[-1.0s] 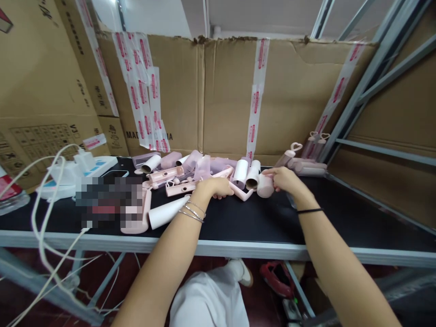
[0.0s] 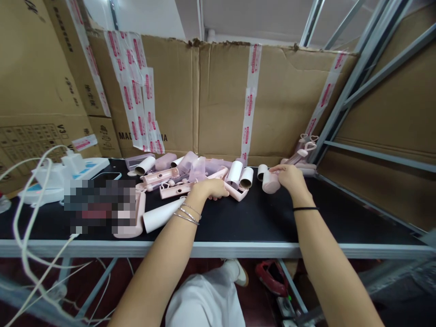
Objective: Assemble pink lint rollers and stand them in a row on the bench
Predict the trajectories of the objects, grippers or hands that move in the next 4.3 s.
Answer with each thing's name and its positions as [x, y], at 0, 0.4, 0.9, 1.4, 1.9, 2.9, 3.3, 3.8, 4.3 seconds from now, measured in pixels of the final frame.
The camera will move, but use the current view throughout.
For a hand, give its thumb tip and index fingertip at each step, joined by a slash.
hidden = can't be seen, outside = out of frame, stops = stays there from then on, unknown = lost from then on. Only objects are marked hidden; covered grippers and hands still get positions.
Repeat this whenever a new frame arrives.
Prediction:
pink lint roller with heart-loop handle: [271, 183] [274, 183] [273, 183] [276, 180] [289, 166] [212, 144] [248, 150] [236, 178] [227, 185]
pink roller frame: [234, 192] [234, 192] [235, 192] [235, 192] [235, 193] [222, 198] stops
left hand: [226, 197]/[225, 199] [227, 196]/[223, 199] [227, 198]/[223, 200] [227, 196]/[222, 199] [227, 195]/[223, 198] [222, 154]/[206, 144] [247, 175]/[242, 148] [236, 152]/[237, 157] [233, 159]/[232, 164]
right hand: [282, 176]/[271, 173] [283, 175]/[273, 173] [282, 175]/[271, 173] [285, 171]/[273, 167] [302, 167]/[291, 155] [244, 154]/[240, 146] [232, 159]/[234, 154] [226, 179]/[233, 179] [220, 178]/[222, 170]

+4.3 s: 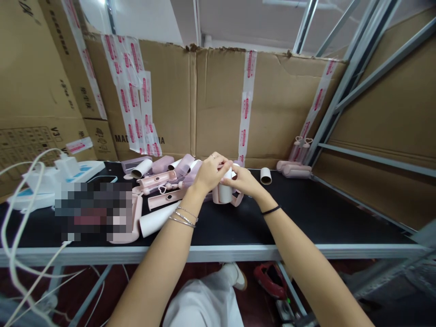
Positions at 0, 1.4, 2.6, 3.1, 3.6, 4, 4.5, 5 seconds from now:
white paper roll: hidden hidden [235, 175] [232, 174] [232, 173] [231, 173] [231, 175] [215, 167]
white paper roll: hidden [255, 180] [298, 204] [251, 178] hidden hidden hidden [260, 182]
left hand: [230, 162]/[230, 166] [220, 163]/[214, 175] [232, 185]/[233, 172] [230, 185]/[235, 168] [229, 183]/[233, 164] [228, 182]/[230, 163] [229, 180]/[228, 162] [219, 159]/[210, 159]
right hand: [218, 181]/[219, 173] [221, 188]/[217, 172] [292, 211]/[301, 212] [250, 173]/[249, 173] [240, 177]/[238, 178] [239, 177]/[237, 178] [245, 172]/[243, 173] [233, 181]/[228, 180]

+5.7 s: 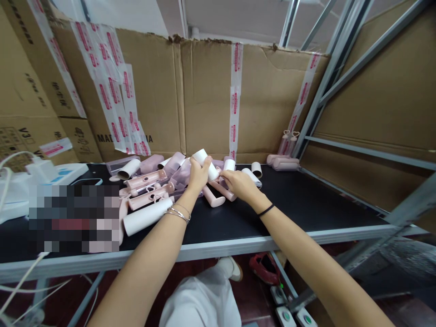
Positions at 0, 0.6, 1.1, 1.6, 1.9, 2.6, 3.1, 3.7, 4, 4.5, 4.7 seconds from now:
pink roller frame: [213, 197] [213, 197] [213, 197] [213, 197] [213, 197] [217, 186] [213, 168] [221, 172] [223, 172] [222, 176] [222, 178]
left hand: [209, 157]/[201, 157] [209, 158]/[201, 160] [210, 159]/[202, 160] [205, 159]/[188, 156] [205, 180]/[209, 176] [207, 191]/[207, 187] [208, 172]/[208, 170] [213, 172]/[212, 171] [216, 171]/[214, 171] [215, 172]/[217, 172] [215, 173]/[219, 174]
right hand: [223, 178]/[220, 176] [220, 181]/[220, 180] [220, 182]/[221, 182] [221, 181]/[221, 180] [222, 181]/[221, 179] [228, 176]/[225, 174] [230, 169]/[227, 170] [225, 175]/[223, 177] [227, 175]/[224, 177] [226, 179]/[226, 181] [224, 182]/[226, 183]

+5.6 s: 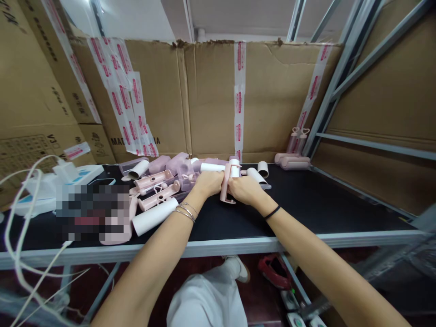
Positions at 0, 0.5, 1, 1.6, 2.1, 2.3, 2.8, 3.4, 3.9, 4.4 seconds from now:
pink lint roller with heart-loop handle: [295, 163] [295, 163] [295, 163] [292, 162] [292, 163] [292, 165] [253, 139] [224, 158] [193, 152] [195, 153]
white paper roll: [257, 177] [257, 177] [257, 177] [257, 177] [257, 177] [257, 177] [257, 177] [257, 177] [257, 177] [269, 169]
short white paper roll: [263, 169] [263, 169] [263, 169] [263, 169] [263, 169] [263, 169] [263, 169] [263, 169] [263, 169] [282, 172]
pink roller frame: [226, 183] [231, 181] [237, 208] [237, 208] [247, 188] [245, 186] [250, 189] [240, 191] [238, 189] [275, 200]
left hand: [221, 181]/[220, 179] [214, 178]/[219, 168] [227, 187]/[230, 173] [231, 186]/[237, 187] [251, 209]/[258, 201] [251, 204]/[256, 196] [245, 195]/[250, 197] [230, 162]/[230, 160] [201, 148]/[200, 149] [204, 150]/[203, 150]
right hand: [227, 186]/[231, 187] [242, 175]/[241, 171] [252, 170]/[250, 171] [294, 152]/[293, 149] [292, 158]/[290, 155] [294, 160]/[291, 157] [268, 134]/[256, 125] [241, 159]/[228, 150] [239, 192]/[241, 183] [286, 198]/[282, 195]

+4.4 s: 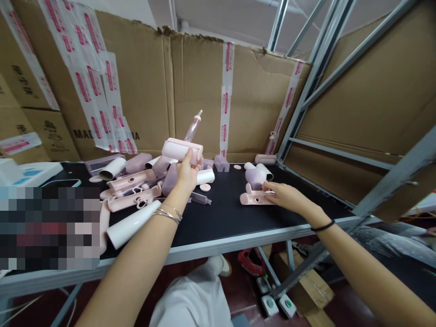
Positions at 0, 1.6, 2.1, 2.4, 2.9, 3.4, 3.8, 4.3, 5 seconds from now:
pink lint roller with heart-loop handle: [183, 153] [193, 138] [186, 141] [182, 142] [211, 157] [241, 155] [240, 159] [240, 157] [239, 153]
long white paper roll: [134, 224] [134, 224] [134, 224] [134, 224] [134, 224] [134, 224] [134, 224] [174, 155] [184, 163]
short white paper roll: [264, 173] [256, 158] [256, 158] [256, 158] hidden hidden hidden hidden hidden
pink roller frame: [258, 198] [246, 186] stops
translucent purple roller cover: hidden hidden hidden hidden hidden [225, 167] [230, 180] stops
left hand: [191, 149]/[190, 150] [197, 147]/[190, 146] [191, 147]/[183, 149] [192, 148]/[182, 150] [219, 174]/[205, 156] [227, 181]/[214, 165] [212, 185]/[201, 175] [187, 167]/[189, 155] [208, 182]/[210, 167]

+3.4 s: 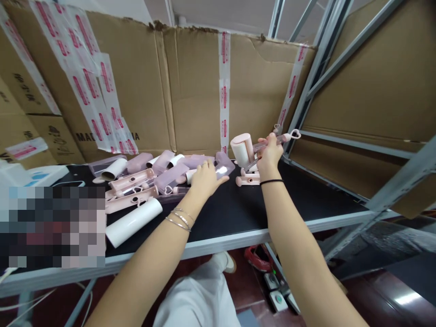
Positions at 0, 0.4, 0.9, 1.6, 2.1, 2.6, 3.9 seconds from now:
pink lint roller with heart-loop handle: [243, 151] [242, 155] [240, 153] [239, 149] [224, 155] [211, 163] [229, 155]
long white paper roll: [134, 223] [134, 223] [171, 154] [184, 162] stops
translucent purple roller cover: [225, 163] [229, 177] stops
left hand: [228, 178]/[215, 162] [212, 183]/[201, 172] [185, 165]/[186, 153] [210, 179]/[211, 165] [204, 151]/[225, 165] [220, 166]/[214, 158] [164, 205]/[160, 187]
right hand: [274, 134]/[271, 139] [271, 134]/[267, 142] [271, 139]/[264, 144] [270, 136]/[264, 140] [249, 130]/[241, 138] [227, 141]/[230, 151] [249, 139]/[250, 150]

